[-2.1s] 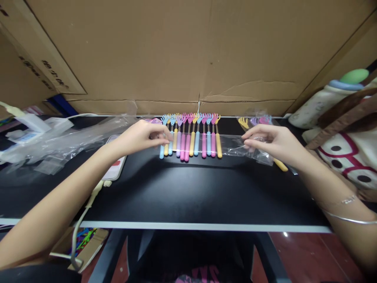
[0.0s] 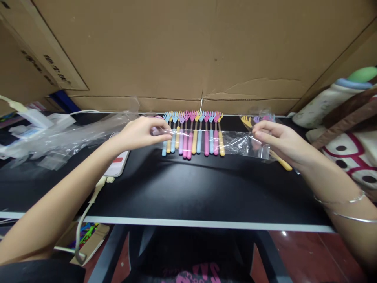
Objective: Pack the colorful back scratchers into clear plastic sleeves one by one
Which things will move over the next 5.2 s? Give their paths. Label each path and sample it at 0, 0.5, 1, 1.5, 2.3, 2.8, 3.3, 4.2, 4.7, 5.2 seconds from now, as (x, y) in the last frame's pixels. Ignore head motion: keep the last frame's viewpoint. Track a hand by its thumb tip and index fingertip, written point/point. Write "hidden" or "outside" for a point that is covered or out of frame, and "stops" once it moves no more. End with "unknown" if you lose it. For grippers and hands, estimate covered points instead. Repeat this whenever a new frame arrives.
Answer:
clear plastic sleeve: (212, 141) (207, 118) (189, 147) (192, 158) (181, 128) (175, 123) (170, 120) (184, 116) (187, 141) (186, 140)
left hand: (172, 137)/(168, 136) (180, 135)/(173, 137) (189, 141)/(189, 139) (190, 145)/(193, 141) (167, 117)/(172, 113) (162, 113)/(165, 108) (158, 107)/(157, 104) (144, 103)/(139, 100) (181, 139)/(183, 127) (182, 148)/(186, 133)
right hand: (252, 133)/(254, 136) (261, 117)/(246, 124) (219, 156)/(209, 153) (199, 171)/(202, 173) (216, 138)/(222, 146) (224, 136)/(222, 141) (224, 135)/(230, 137) (231, 131)/(235, 129) (225, 137)/(224, 137) (226, 136)/(225, 136)

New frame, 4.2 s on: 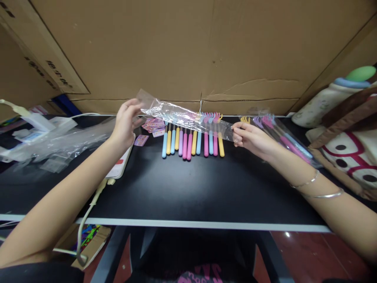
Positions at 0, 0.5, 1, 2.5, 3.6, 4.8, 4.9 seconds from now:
clear plastic sleeve: (184, 118) (186, 142) (186, 141) (186, 140) (184, 143) stops
yellow back scratcher: (220, 137) (220, 137) (220, 137) (220, 137) (226, 135) (247, 119) (247, 117)
left hand: (144, 105)/(139, 102) (180, 140)/(182, 128) (181, 150)/(186, 134) (179, 149)/(183, 138) stops
right hand: (230, 132)/(234, 130) (224, 138)/(224, 138) (225, 137)/(225, 137) (229, 127)/(212, 142) (226, 144)/(228, 144) (259, 125)/(254, 124) (260, 121)/(256, 122)

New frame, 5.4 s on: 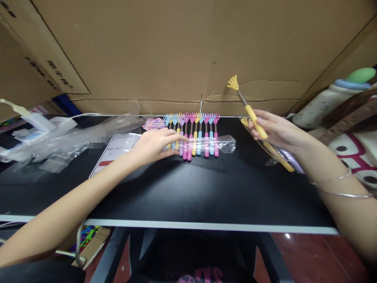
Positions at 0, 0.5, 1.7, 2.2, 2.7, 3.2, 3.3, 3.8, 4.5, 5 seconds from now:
yellow back scratcher: (248, 108) (244, 125) (248, 137) (247, 136) (245, 137) (241, 139) (240, 140) (228, 144) (214, 148) (211, 150)
right hand: (253, 119)/(247, 115) (242, 129)/(241, 127) (251, 140)/(248, 138) (247, 141)/(245, 139) (247, 141)/(245, 139) (245, 143)/(242, 141) (244, 144)/(241, 142) (234, 147)/(231, 145) (223, 152)/(222, 149) (221, 155)/(223, 151)

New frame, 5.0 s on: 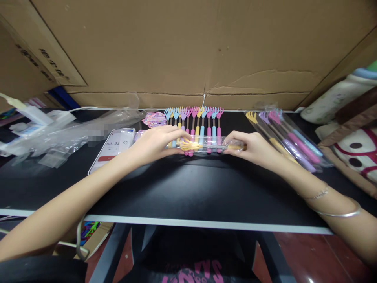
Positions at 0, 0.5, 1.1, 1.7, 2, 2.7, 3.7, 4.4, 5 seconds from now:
clear plastic sleeve: (187, 144) (189, 143) (188, 144) (189, 145) (189, 146) (191, 144) (189, 132) (192, 140) (193, 139)
yellow back scratcher: (213, 146) (212, 146) (212, 147) (210, 147) (209, 149) (210, 144) (204, 134) (193, 143) (195, 141)
left hand: (184, 151)/(188, 140) (185, 155)/(190, 140) (185, 156)/(190, 137) (187, 154)/(192, 139) (181, 150)/(187, 141) (187, 154)/(192, 137) (168, 138)/(175, 128) (169, 143)/(180, 134) (185, 152)/(184, 133)
right hand: (224, 151)/(226, 147) (225, 149)/(228, 146) (222, 148)/(234, 141) (220, 150)/(233, 141) (228, 154)/(232, 147) (223, 149)/(231, 142) (241, 127)/(236, 130) (232, 141)/(225, 139) (232, 137)/(219, 138)

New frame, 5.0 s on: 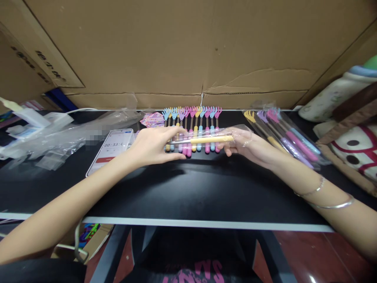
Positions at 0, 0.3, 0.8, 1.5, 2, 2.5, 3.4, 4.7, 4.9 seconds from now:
clear plastic sleeve: (191, 139) (192, 137) (194, 131) (208, 148) (203, 152) (198, 153) (197, 146) (197, 139) (197, 138)
yellow back scratcher: (193, 141) (193, 141) (194, 133) (205, 139) (201, 148) (198, 152) (197, 147) (197, 141) (197, 141)
left hand: (184, 152)/(182, 133) (180, 143)/(182, 134) (179, 139)/(177, 134) (195, 122)/(196, 119) (196, 135)/(198, 132) (195, 163)/(199, 157) (202, 174)/(197, 177) (196, 162)/(195, 166) (195, 162)/(192, 167)
right hand: (229, 136)/(217, 138) (232, 135)/(221, 136) (232, 133)/(224, 131) (219, 159)/(211, 153) (211, 162)/(210, 165) (209, 167)/(208, 168) (210, 169)/(213, 171) (207, 161)/(211, 170) (207, 160)/(213, 169)

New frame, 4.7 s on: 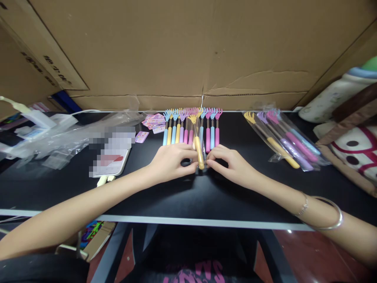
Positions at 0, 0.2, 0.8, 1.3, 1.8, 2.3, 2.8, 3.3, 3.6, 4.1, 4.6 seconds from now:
left hand: (196, 162)/(196, 166) (195, 162)/(192, 167) (200, 159)/(193, 166) (204, 158)/(193, 164) (205, 158)/(191, 159) (209, 161)/(201, 154) (206, 158)/(199, 156) (205, 158)/(198, 157) (205, 157)/(198, 157) (205, 155)/(201, 155) (208, 160)/(211, 160)
right hand: (207, 161)/(211, 170) (207, 160)/(213, 169) (208, 155)/(216, 162) (206, 154)/(218, 161) (207, 159)/(221, 157) (207, 157)/(217, 154) (206, 159)/(206, 154) (206, 158)/(204, 155) (206, 159)/(207, 159) (205, 165)/(204, 166) (201, 169)/(198, 163)

